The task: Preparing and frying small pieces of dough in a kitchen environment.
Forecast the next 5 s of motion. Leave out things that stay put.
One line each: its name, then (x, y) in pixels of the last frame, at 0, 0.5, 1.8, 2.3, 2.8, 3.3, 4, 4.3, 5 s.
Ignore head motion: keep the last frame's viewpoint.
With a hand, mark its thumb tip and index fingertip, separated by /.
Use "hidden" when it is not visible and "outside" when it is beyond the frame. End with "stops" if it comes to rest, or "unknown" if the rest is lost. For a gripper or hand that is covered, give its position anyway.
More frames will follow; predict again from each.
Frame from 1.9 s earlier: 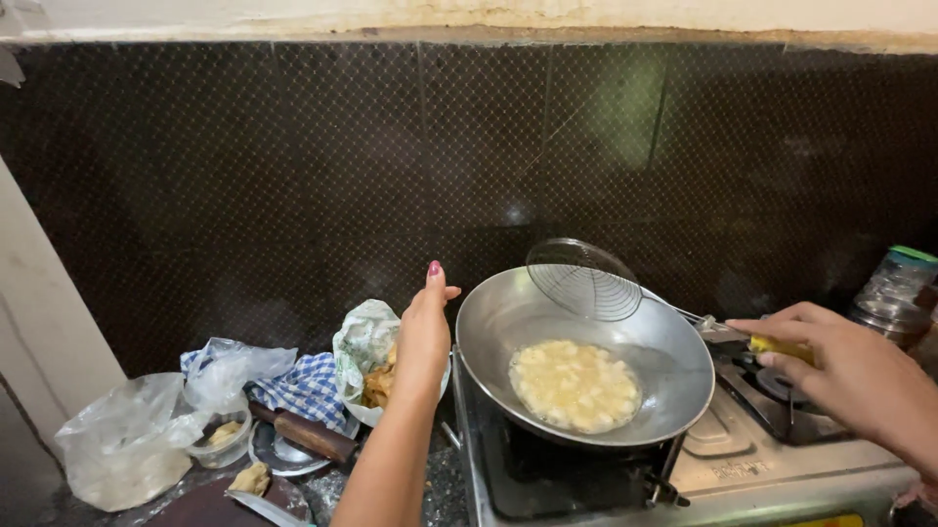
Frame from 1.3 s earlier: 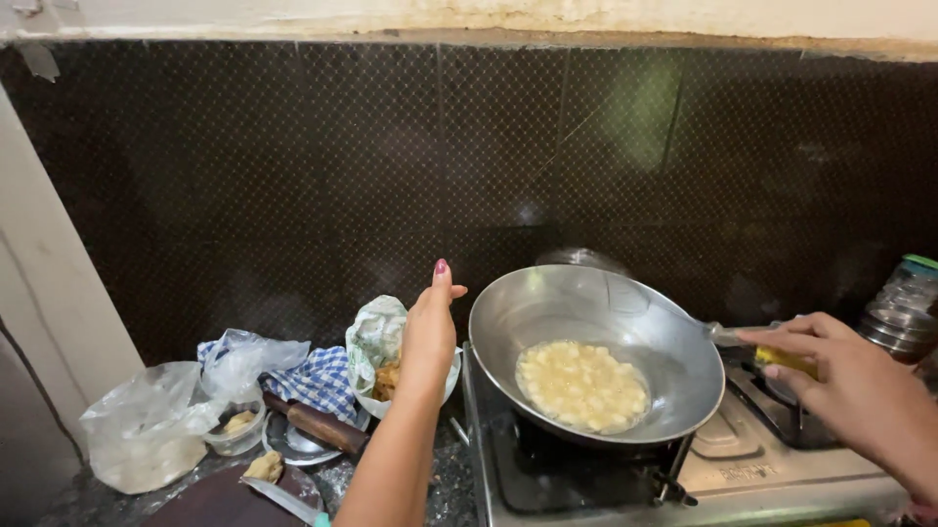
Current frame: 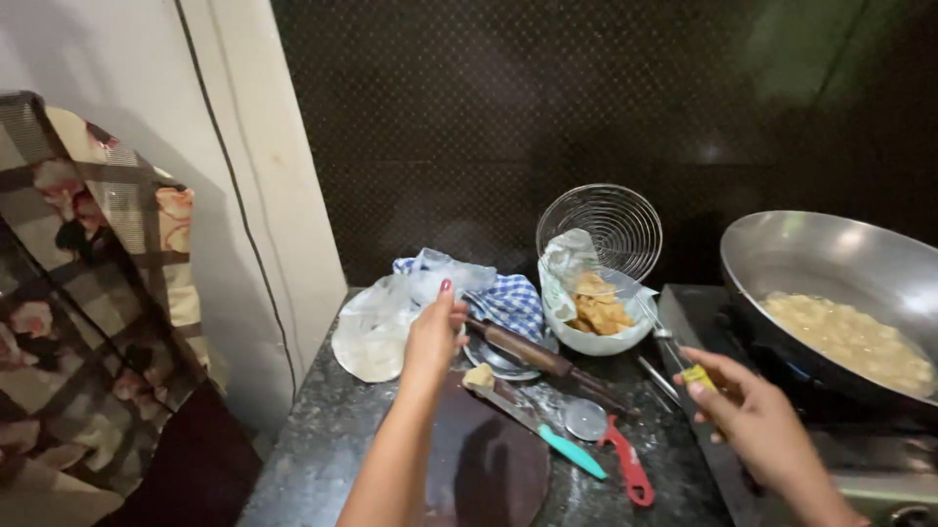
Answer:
wire skimmer with yellow handle: (601, 242) (585, 302) (573, 298) (544, 293) stops
lump of dough: (478, 376) (478, 376) (451, 378) (465, 400) (451, 405) (451, 405) (451, 405) (451, 413) (448, 417)
small piece of dough: (436, 336) (436, 336) (436, 336) (436, 336) (433, 330) (440, 348) (451, 378) (456, 395) (457, 395)
left hand: (443, 289)/(463, 310) (464, 347)/(458, 357) (454, 368)/(463, 365) (470, 396)/(463, 401) (438, 397)/(444, 382) (432, 401)/(437, 381) (431, 392)/(440, 382) (443, 398)/(447, 383) (444, 397)/(455, 396)
right hand: (693, 385)/(686, 354) (661, 406)/(648, 368) (609, 389)/(638, 354) (479, 421)/(480, 392) (436, 325)/(433, 321) (439, 328)/(441, 326) (450, 393)/(443, 383) (454, 413)/(456, 380) (456, 398)/(449, 389)

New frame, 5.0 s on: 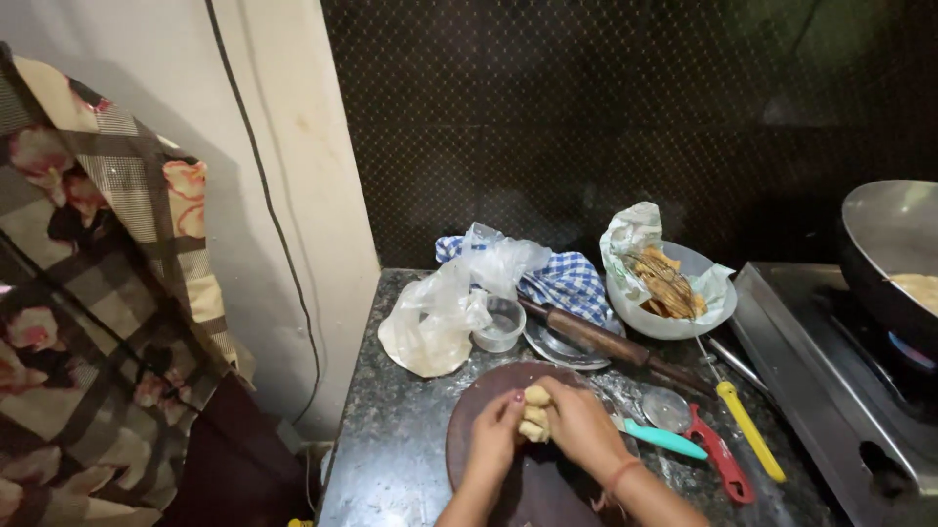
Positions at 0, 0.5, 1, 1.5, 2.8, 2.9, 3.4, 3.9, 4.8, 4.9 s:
lump of dough: (533, 423) (532, 439) (527, 419) (540, 434) (549, 439) (547, 433) (531, 426) (542, 430) (534, 436) (531, 434)
left hand: (518, 397)/(525, 395) (508, 398)/(537, 406) (527, 411)/(534, 401) (540, 425)/(533, 411) (539, 436)/(533, 422) (539, 429)/(532, 420) (507, 404)/(525, 403) (535, 438)/(538, 418) (527, 438)/(526, 408) (531, 449)/(519, 408)
right hand: (545, 403)/(534, 392) (525, 458)/(531, 421) (534, 421)/(535, 399) (563, 432)/(551, 420) (553, 442)/(546, 418) (559, 432)/(552, 408) (556, 429)/(541, 413) (553, 446)/(558, 422) (540, 442)/(533, 411) (540, 448)/(533, 417)

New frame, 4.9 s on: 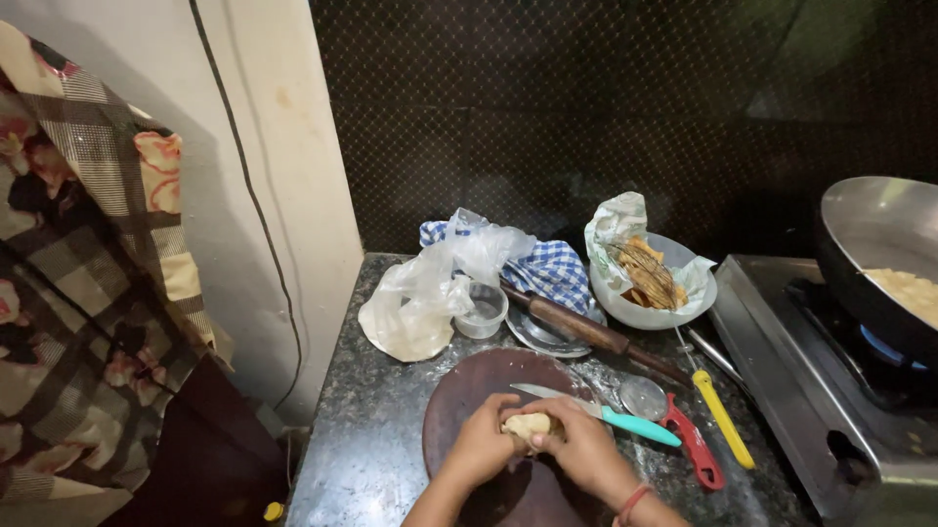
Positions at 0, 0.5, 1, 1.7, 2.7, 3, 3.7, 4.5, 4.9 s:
lump of dough: (526, 426) (518, 434) (526, 419) (518, 426) (528, 440) (517, 418) (525, 446) (519, 435) (507, 436)
left hand: (526, 440)/(514, 399) (513, 412)/(528, 403) (508, 397)/(516, 385) (489, 402)/(516, 383) (481, 397)/(524, 384) (476, 392)/(512, 377) (501, 382)/(533, 367) (484, 381)/(521, 373) (483, 382)/(526, 381)
right hand: (536, 440)/(529, 408) (532, 430)/(520, 396) (539, 418)/(523, 393) (523, 422)/(519, 399) (539, 436)/(527, 407) (530, 403)/(525, 394) (518, 448)/(517, 417) (524, 418)/(516, 413) (518, 453)/(504, 412)

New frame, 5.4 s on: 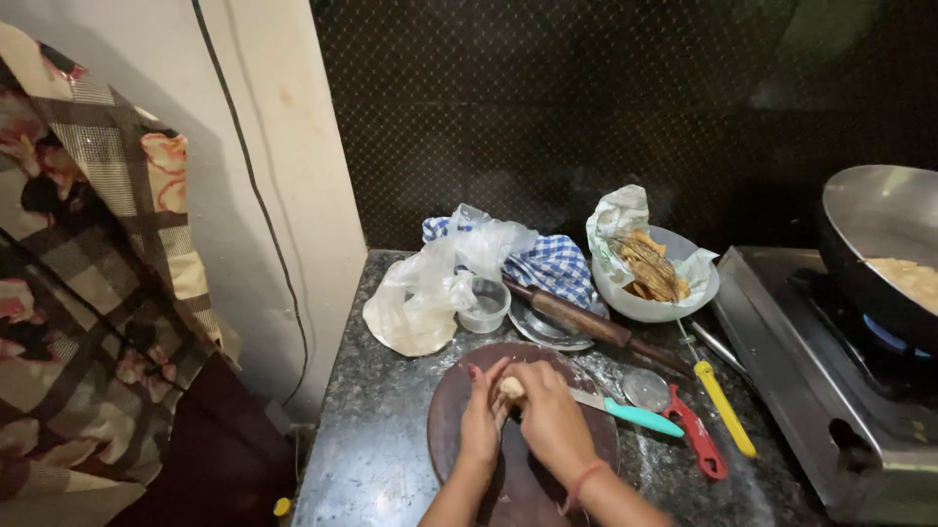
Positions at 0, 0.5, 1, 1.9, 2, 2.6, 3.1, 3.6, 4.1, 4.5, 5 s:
lump of dough: (510, 389) (526, 399) (526, 426) (536, 417) (536, 420) (555, 430) (542, 423) (543, 426) (548, 418) (556, 432) (542, 408)
left hand: (470, 371)/(506, 360) (487, 371)/(516, 358) (502, 363)/(527, 368) (531, 362)/(541, 399) (529, 362)/(541, 407) (534, 376)/(574, 402) (526, 372)/(538, 380) (522, 361)/(563, 387) (527, 378)/(546, 388) (544, 385)/(555, 394) (521, 386)/(532, 376)
right hand: (524, 399)/(511, 373) (544, 423)/(544, 384) (560, 443)/(555, 409) (564, 415)/(560, 395) (554, 418)/(549, 391) (558, 415)/(557, 393) (558, 408)/(536, 391) (537, 426)/(540, 400) (554, 402)/(544, 406) (554, 424)/(549, 411) (544, 395)/(539, 383)

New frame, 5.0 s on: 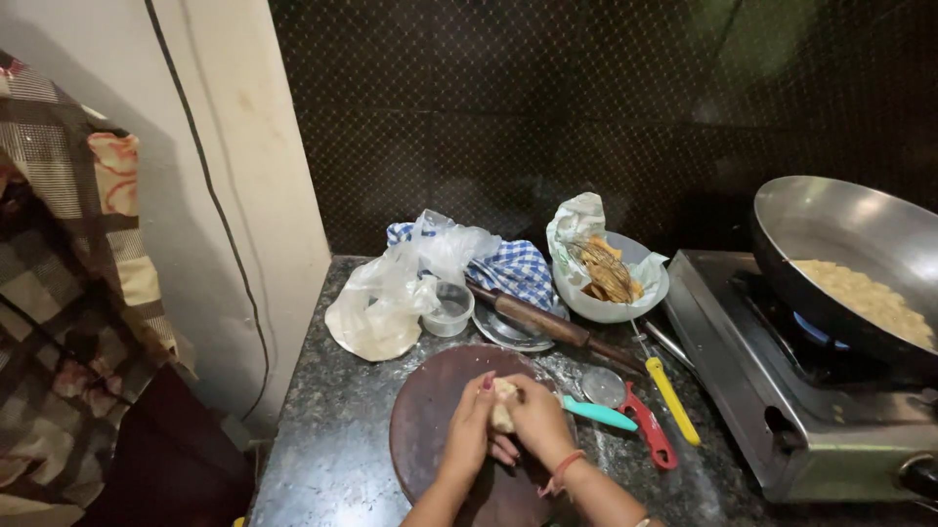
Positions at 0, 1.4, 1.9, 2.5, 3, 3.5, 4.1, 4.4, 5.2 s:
wire skimmer with yellow handle: (605, 269) (604, 271) (643, 187) (891, 193) (897, 233) outside (867, 255) (881, 261) (883, 288)
lump of dough: (503, 405) (484, 401) (462, 391) stops
left hand: (484, 386)/(495, 376) (484, 389)/(443, 359) (632, 268)/(584, 225) (817, 171)/(737, 176) (834, 171)/(761, 183) (820, 170)/(752, 185) (796, 162)/(742, 204) (792, 157)/(732, 194) (793, 158)/(732, 199)
right hand: (507, 395)/(502, 383) (616, 353)/(631, 315) (691, 309)/(695, 270) outside outside outside outside outside outside

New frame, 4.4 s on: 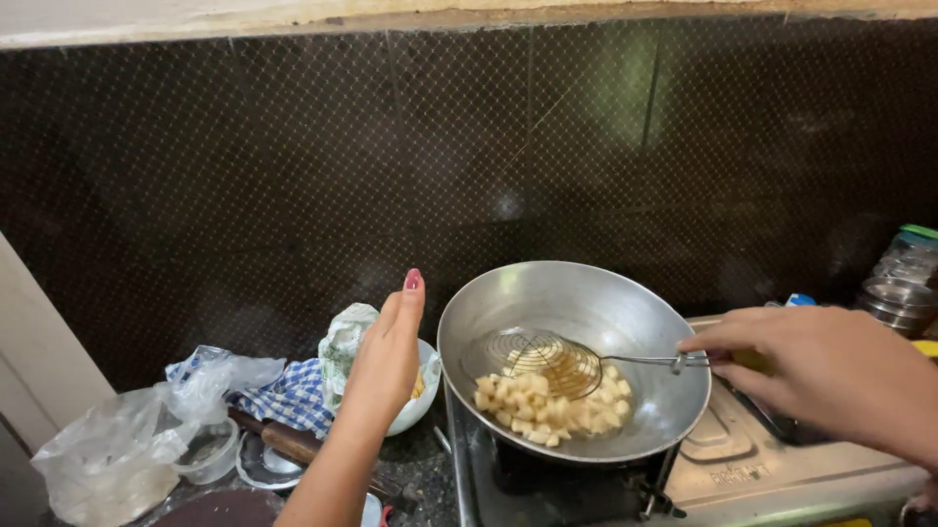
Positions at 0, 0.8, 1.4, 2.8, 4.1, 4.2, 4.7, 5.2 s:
wire skimmer with yellow handle: (533, 365) (562, 385) (584, 313) (543, 342) (553, 345) (553, 347) (557, 351) (619, 329)
left hand: (408, 281)/(420, 304) (406, 283)/(421, 309) (403, 284)/(419, 312) (457, 366)/(469, 386) outside outside outside (521, 328)/(535, 352)
right hand: (721, 376)/(685, 349) (736, 380)/(719, 364) (730, 329)/(722, 319) (731, 353)/(710, 335) (746, 359)/(739, 342) (746, 361)/(740, 343) (752, 364)/(745, 348) (780, 361)/(771, 343)

